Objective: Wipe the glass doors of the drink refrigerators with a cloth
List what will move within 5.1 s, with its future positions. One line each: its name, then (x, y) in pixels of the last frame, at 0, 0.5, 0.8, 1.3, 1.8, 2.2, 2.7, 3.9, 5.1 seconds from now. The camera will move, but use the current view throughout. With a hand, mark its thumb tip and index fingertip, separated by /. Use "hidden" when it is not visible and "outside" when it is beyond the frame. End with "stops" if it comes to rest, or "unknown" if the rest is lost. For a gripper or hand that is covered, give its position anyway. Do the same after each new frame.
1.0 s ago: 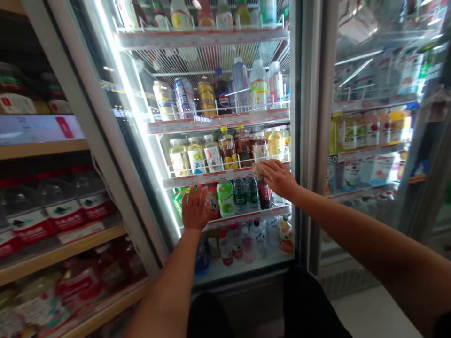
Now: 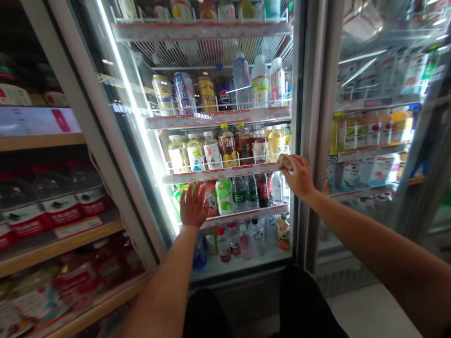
small crumpled beige cloth: (284, 162) (266, 173) (275, 195) (273, 214) (262, 196) (253, 188) (232, 193) (242, 189) (216, 189)
left hand: (207, 199)/(205, 185) (207, 199)/(206, 186) (207, 199)/(205, 185) (207, 199)/(205, 186) (207, 199)/(206, 186) (207, 200)/(206, 186) (207, 200)/(205, 186) (240, 208)/(252, 195) (222, 206)/(229, 190)
right hand: (286, 168)/(282, 156) (273, 178)/(263, 167) (282, 197)/(270, 192) (278, 218)/(266, 216) (268, 200)/(257, 192) (259, 194)/(249, 184) (239, 195)/(227, 189) (259, 189)/(254, 171) (263, 202)/(257, 171)

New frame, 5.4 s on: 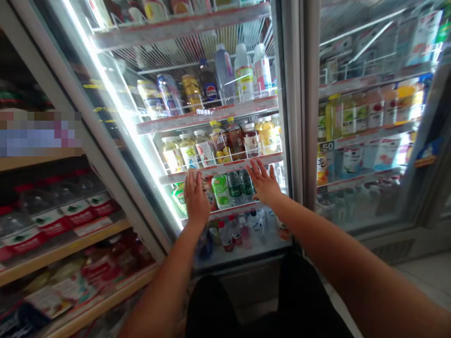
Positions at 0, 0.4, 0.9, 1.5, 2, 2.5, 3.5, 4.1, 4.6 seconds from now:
small crumpled beige cloth: (199, 180) (204, 180) (195, 157) (215, 157) (202, 157) (209, 168) (210, 156) (222, 164) (213, 168)
left hand: (203, 190)/(200, 174) (204, 192)/(209, 177) (197, 178)/(201, 159) (208, 173)/(220, 156) (205, 174)/(211, 156) (203, 180)/(214, 164) (213, 175)/(218, 156) (218, 178)/(228, 162) (217, 185)/(224, 169)
right hand: (255, 195)/(245, 166) (253, 194)/(245, 168) (254, 194)/(243, 168) (260, 179)/(251, 153) (261, 184)/(252, 154) (260, 184)/(252, 154) (262, 186)/(253, 155) stops

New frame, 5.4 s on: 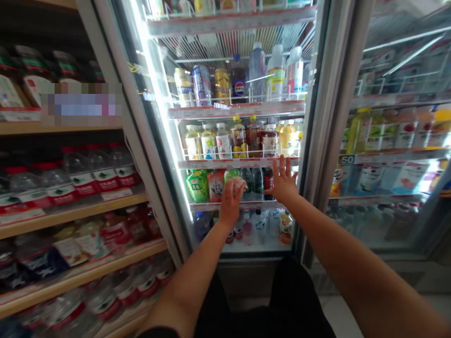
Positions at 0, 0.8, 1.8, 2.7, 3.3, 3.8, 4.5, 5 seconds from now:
small crumpled beige cloth: (237, 186) (242, 188) (233, 155) (237, 190) (220, 192) (219, 202) (211, 164) (230, 142)
left hand: (233, 199)/(245, 186) (240, 198)/(247, 190) (231, 174)/(235, 157) (229, 200)/(239, 187) (220, 210)/(224, 193) (215, 215)/(221, 200) (212, 175)/(212, 159) (231, 157)/(235, 141)

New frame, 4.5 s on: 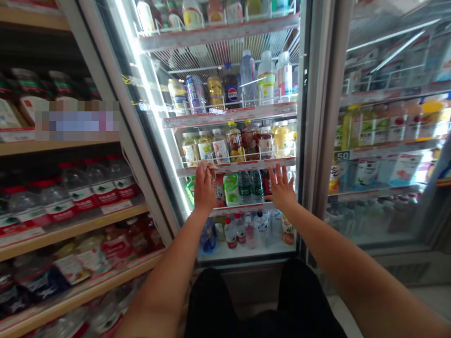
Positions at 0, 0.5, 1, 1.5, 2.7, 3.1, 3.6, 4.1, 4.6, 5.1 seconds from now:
small crumpled beige cloth: (209, 170) (226, 147) (252, 178) (250, 216) (219, 157) (217, 167) (225, 194) (236, 211) (241, 208) (227, 218)
left hand: (211, 180)/(209, 165) (228, 162)/(231, 145) (247, 193)/(257, 180) (243, 229)/(255, 217) (221, 171)/(222, 156) (217, 181)/(217, 166) (227, 208)/(228, 194) (235, 224)/(239, 209) (243, 222)/(251, 212) (227, 220)/(229, 214)
right hand: (265, 196)/(270, 167) (266, 197)/(269, 168) (266, 196)/(269, 169) (266, 195)/(269, 169) (266, 196)/(270, 169) (266, 196)/(271, 170) (266, 196)/(271, 170) (266, 196)/(270, 171) (251, 214)/(238, 203) (231, 218)/(225, 216)

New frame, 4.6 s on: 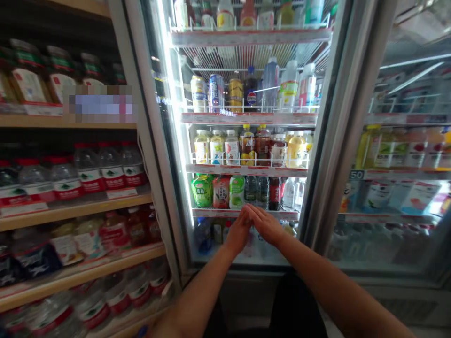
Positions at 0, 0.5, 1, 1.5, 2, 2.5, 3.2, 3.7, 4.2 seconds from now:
small crumpled beige cloth: (246, 213) (231, 221) (229, 210) (232, 170) (229, 151) (238, 161) (230, 200) (226, 224) (222, 156)
left hand: (246, 228)/(255, 219) (230, 224)/(232, 217) (206, 199)/(204, 186) stops
right hand: (256, 221)/(245, 207) (234, 222)/(229, 219) (233, 214)/(224, 212) (234, 175)/(228, 171) (233, 162)/(225, 149) (242, 170)/(231, 164) (231, 214)/(222, 205) (225, 234)/(219, 233) (227, 166)/(216, 161)

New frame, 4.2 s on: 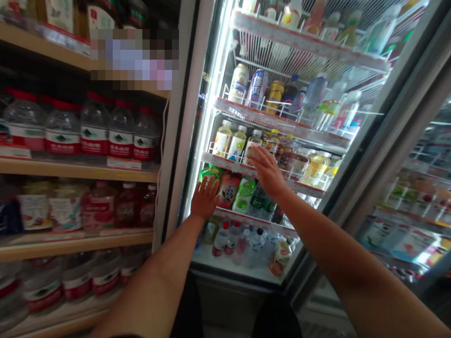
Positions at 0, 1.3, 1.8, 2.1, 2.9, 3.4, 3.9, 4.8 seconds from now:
small crumpled beige cloth: (253, 154) (270, 175) (302, 165) (323, 165) (297, 206) (286, 206) (281, 176) (275, 155)
left hand: (218, 195)/(219, 181) (232, 197)/(235, 183) (241, 194)/(243, 179) stops
right hand: (256, 166)/(245, 157) (274, 183)/(263, 177) (301, 179)/(292, 169) (318, 181)/(313, 169) (302, 214)/(294, 207) (288, 217)/(279, 212) (283, 187)/(275, 177) (274, 169)/(265, 158)

